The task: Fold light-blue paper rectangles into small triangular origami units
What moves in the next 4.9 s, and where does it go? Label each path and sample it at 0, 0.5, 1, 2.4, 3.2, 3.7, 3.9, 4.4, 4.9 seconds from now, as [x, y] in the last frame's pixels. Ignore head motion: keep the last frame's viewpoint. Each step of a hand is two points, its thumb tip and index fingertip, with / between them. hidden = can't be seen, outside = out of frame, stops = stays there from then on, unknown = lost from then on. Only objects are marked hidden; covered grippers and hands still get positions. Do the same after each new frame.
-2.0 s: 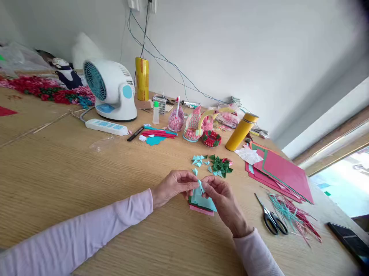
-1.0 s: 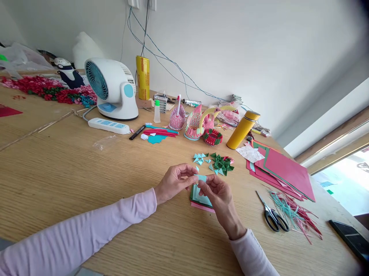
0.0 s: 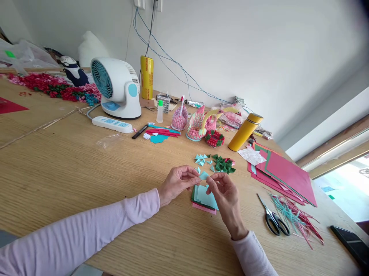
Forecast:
left hand: [202, 179]/[199, 177] [199, 174]/[197, 175] [196, 169]/[200, 178] [204, 182]/[199, 180] [203, 185]/[202, 187] [203, 180]/[204, 183] [203, 180]/[204, 184] [205, 186]/[204, 187] [205, 189]/[202, 183]
right hand: [208, 178]/[211, 180] [206, 181]/[206, 185] [206, 181]/[205, 185] [204, 183]/[204, 174] [207, 181]/[209, 171] [201, 183]/[202, 183] [201, 182]/[202, 188] [202, 183]/[202, 181] [203, 181]/[203, 186]

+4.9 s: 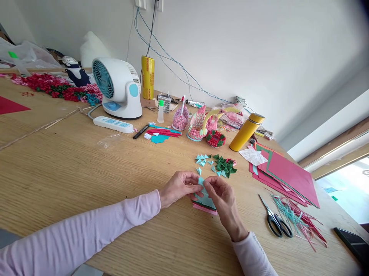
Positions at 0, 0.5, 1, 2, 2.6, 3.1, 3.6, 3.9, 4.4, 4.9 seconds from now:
left hand: [207, 189]/[203, 184] [204, 182]/[203, 183] [204, 180]/[204, 184] [206, 186]/[203, 188] [205, 182]/[203, 186] [205, 182]/[202, 184] [203, 177]/[202, 182] [204, 177]/[204, 182] [207, 182]/[203, 185] [204, 180]/[203, 180]
right hand: [204, 181]/[204, 186] [206, 181]/[205, 186] [205, 182]/[205, 185] [204, 184]/[203, 187] [205, 182]/[204, 186] [206, 184]/[202, 185] [207, 186]/[199, 184] [207, 181]/[207, 176] [206, 183]/[208, 178] [204, 183]/[205, 180]

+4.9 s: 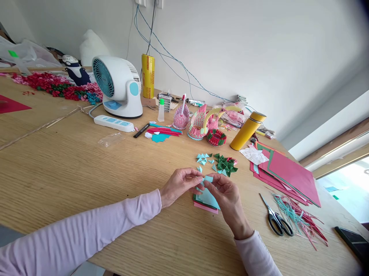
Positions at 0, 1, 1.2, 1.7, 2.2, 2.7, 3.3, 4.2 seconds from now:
small folded light-blue paper: [208, 180] [205, 182] [203, 184] [203, 183] [203, 186] [201, 179] [201, 177] [202, 180]
right hand: [205, 182]/[205, 179] [206, 183]/[206, 181] [207, 183]/[206, 184] [210, 180]/[208, 177] [210, 180]/[207, 178] [209, 180]/[206, 179] [205, 179]/[202, 188] [205, 186]/[202, 188]

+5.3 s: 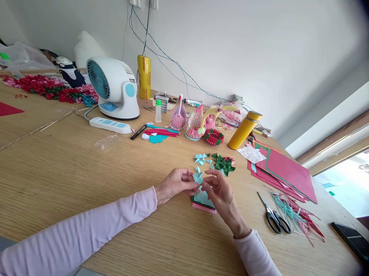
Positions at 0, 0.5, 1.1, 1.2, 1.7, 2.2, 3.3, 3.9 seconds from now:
small folded light-blue paper: [198, 179] [200, 184] stops
left hand: [204, 186]/[198, 180] [201, 182]/[201, 184] [203, 182]/[199, 181] [204, 181]/[199, 180] [203, 180]/[201, 183] [205, 184]/[201, 187] [203, 182]/[199, 180] [200, 178]/[197, 178]
right hand: [203, 183]/[205, 175] [205, 186]/[203, 175] [202, 181]/[202, 180] [203, 181]/[202, 181] [203, 184]/[202, 185] [206, 181]/[206, 177] [198, 186]/[198, 181] [201, 181]/[200, 186]

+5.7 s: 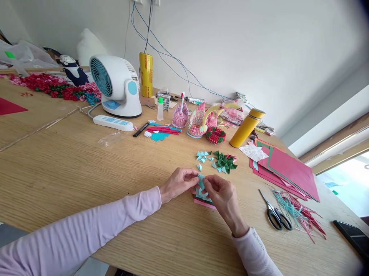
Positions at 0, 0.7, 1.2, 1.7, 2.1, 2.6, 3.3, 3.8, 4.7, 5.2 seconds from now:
small folded light-blue paper: [201, 182] [200, 182] [200, 181] [201, 180] [199, 178] [201, 181] [204, 180] [205, 175] [202, 177] [202, 180]
left hand: [204, 180]/[204, 180] [204, 185]/[206, 182] [201, 181]/[201, 185] [203, 178]/[205, 184] [202, 177]/[207, 182] [205, 181]/[208, 186] [206, 179]/[203, 180] [204, 173]/[200, 173] [206, 181]/[201, 179] [204, 181]/[199, 180]
right hand: [203, 180]/[201, 185] [203, 180]/[200, 184] [204, 180]/[200, 184] [204, 178]/[201, 178] [202, 176]/[200, 177] [205, 178]/[201, 178] [206, 177]/[210, 174] [206, 178]/[211, 170] [201, 179]/[204, 175] [205, 179]/[205, 180]

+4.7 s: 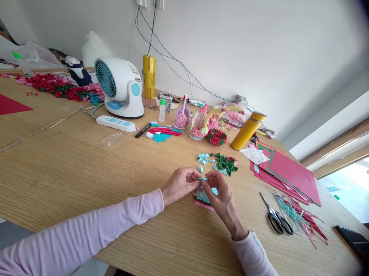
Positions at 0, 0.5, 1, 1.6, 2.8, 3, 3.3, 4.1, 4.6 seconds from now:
left hand: [207, 183]/[202, 181] [206, 183]/[200, 181] [208, 183]/[203, 181] [203, 176]/[201, 175] [205, 175]/[205, 182] [206, 182]/[206, 185] [209, 185]/[205, 187] [207, 184]/[205, 185] [206, 182]/[203, 183]
right hand: [203, 181]/[206, 177] [206, 181]/[206, 182] [207, 182]/[207, 182] [206, 178]/[203, 179] [209, 177]/[205, 178] [209, 177]/[206, 179] [205, 180]/[203, 184] stops

